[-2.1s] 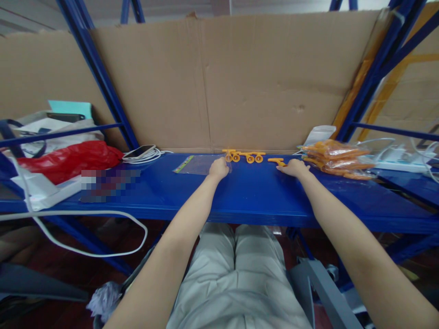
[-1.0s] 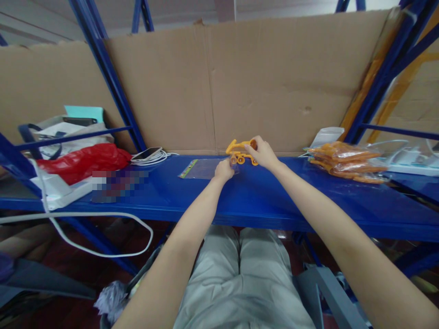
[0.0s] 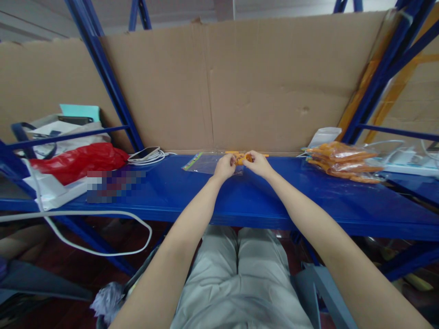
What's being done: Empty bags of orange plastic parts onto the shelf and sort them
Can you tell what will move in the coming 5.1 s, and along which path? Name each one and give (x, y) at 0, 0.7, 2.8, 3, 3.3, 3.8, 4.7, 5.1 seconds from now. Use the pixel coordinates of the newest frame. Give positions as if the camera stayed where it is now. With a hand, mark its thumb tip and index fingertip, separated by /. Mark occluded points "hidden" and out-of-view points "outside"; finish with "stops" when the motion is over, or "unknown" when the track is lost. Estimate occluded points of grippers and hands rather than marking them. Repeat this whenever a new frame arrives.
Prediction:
clear plastic bag with green header: (209, 164) (213, 152) (223, 158) (223, 158) (223, 157) (222, 155) (225, 156) (228, 152)
orange plastic T-handled part: (242, 159) (239, 168) (237, 162) (236, 161) (236, 159) (236, 158) (234, 156) (234, 154)
left hand: (231, 165)/(236, 163) (232, 165)/(236, 163) (227, 160)/(228, 152) (230, 160)/(233, 153) (233, 161)/(235, 154) (230, 154)/(237, 153) (227, 150)/(235, 152) (230, 147)/(240, 153)
right hand: (243, 161)/(243, 159) (239, 171)/(239, 173) (237, 164)/(234, 165) (238, 163)/(236, 165) (239, 163)/(237, 166) (238, 161)/(236, 161) (238, 159)/(237, 157) (235, 158)/(234, 151)

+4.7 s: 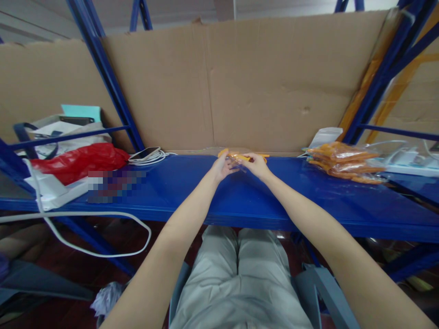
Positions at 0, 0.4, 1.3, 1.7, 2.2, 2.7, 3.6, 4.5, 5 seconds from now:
clear plastic bag with green header: (225, 156) (228, 152) (232, 157) (232, 156) (232, 154) (232, 151) (235, 150) (238, 155) (239, 161)
left hand: (227, 150)/(235, 152) (231, 147)/(241, 153) (217, 147)/(230, 146) (224, 147)/(232, 145) (231, 148)/(238, 148) (228, 148)/(236, 144) (232, 148)/(241, 149) (238, 147)/(242, 159) (237, 146)/(247, 163)
right hand: (238, 160)/(237, 157) (235, 158)/(234, 151) (237, 158)/(236, 154) (235, 159)/(234, 151) (231, 165)/(228, 153) (231, 162)/(231, 148) (233, 158)/(230, 154) (235, 156)/(231, 156) (238, 156)/(236, 158)

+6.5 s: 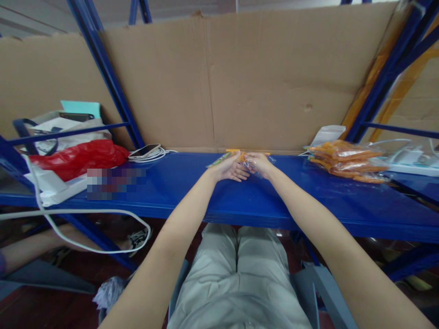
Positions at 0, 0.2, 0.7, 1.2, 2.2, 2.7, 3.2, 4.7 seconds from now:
clear plastic bag with green header: (239, 164) (242, 161) (240, 164) (239, 165) (239, 164) (238, 164) (240, 165) (231, 168)
orange plastic T-handled part: (235, 161) (234, 161) (231, 167) (229, 169) (225, 169) (225, 169) (227, 170) (219, 175)
left hand: (241, 151)/(250, 170) (230, 149)/(235, 163) (221, 160)/(222, 158) (211, 157)/(215, 156) stops
right hand: (240, 155)/(241, 159) (239, 158)/(243, 161) (240, 167)/(241, 166) (238, 168)/(239, 165) (233, 173)/(233, 171) (235, 171)/(238, 169) (234, 171)/(236, 169) (264, 152)/(261, 145)

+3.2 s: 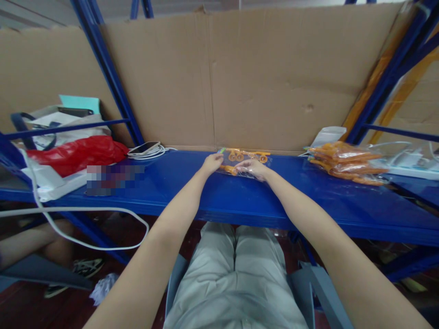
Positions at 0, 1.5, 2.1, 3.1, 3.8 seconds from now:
clear plastic bag with green header: (239, 164) (231, 167) stops
orange plastic T-handled part: (226, 169) (219, 173) stops
orange plastic T-handled part: (263, 157) (263, 157) (262, 156) (250, 161) (233, 162)
right hand: (234, 170)/(235, 168) (264, 151)/(261, 144) (264, 160)/(266, 156) (258, 147)/(258, 146) (240, 163)/(240, 159)

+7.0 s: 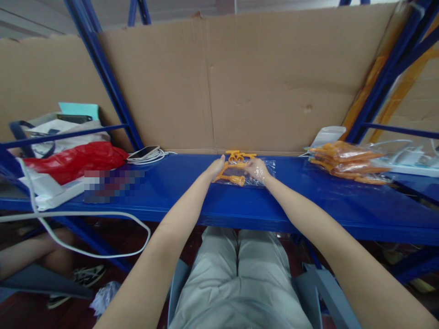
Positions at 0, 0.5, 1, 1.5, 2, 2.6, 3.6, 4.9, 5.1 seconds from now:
clear plastic bag with green header: (241, 172) (239, 171) (239, 172) (237, 172) (235, 172) (227, 171) stops
orange plastic T-handled part: (230, 179) (230, 179) (230, 179) (230, 179) (224, 179) (219, 178) stops
orange plastic T-handled part: (235, 166) (233, 167) (233, 166) (233, 166) (229, 167) (223, 166) stops
orange plastic T-handled part: (250, 156) (250, 156) (250, 156) (250, 156) (250, 156) (255, 161) (258, 164) (261, 164) (263, 165)
left hand: (223, 155)/(232, 161) (225, 153)/(230, 162) (231, 160)/(233, 167) (232, 168)/(235, 165) (226, 167)/(230, 168) (218, 166)/(220, 166) stops
right hand: (246, 169)/(246, 171) (240, 171)/(240, 170) (240, 172)/(238, 171) (253, 162)/(250, 160) (267, 160)/(262, 156) (255, 167)/(250, 158) (258, 165)/(253, 161) (262, 167)/(262, 163) (262, 167)/(265, 163)

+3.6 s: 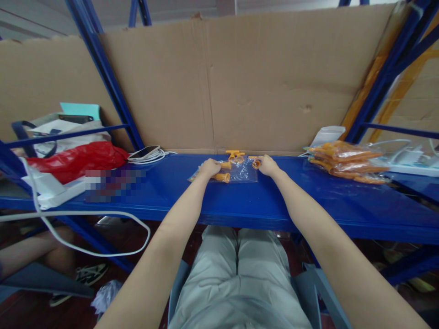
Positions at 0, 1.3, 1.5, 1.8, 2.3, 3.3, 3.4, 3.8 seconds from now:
orange plastic T-handled part: (257, 164) (261, 164) (262, 165) (264, 165) (266, 166) (266, 159) (264, 162) (251, 166)
right hand: (258, 165)/(253, 161) (262, 166)/(262, 162) (261, 166)/(265, 162) (262, 166)/(266, 165) (274, 161)/(276, 162) (273, 162)/(273, 159) (271, 163)/(270, 161) (260, 170)/(259, 170)

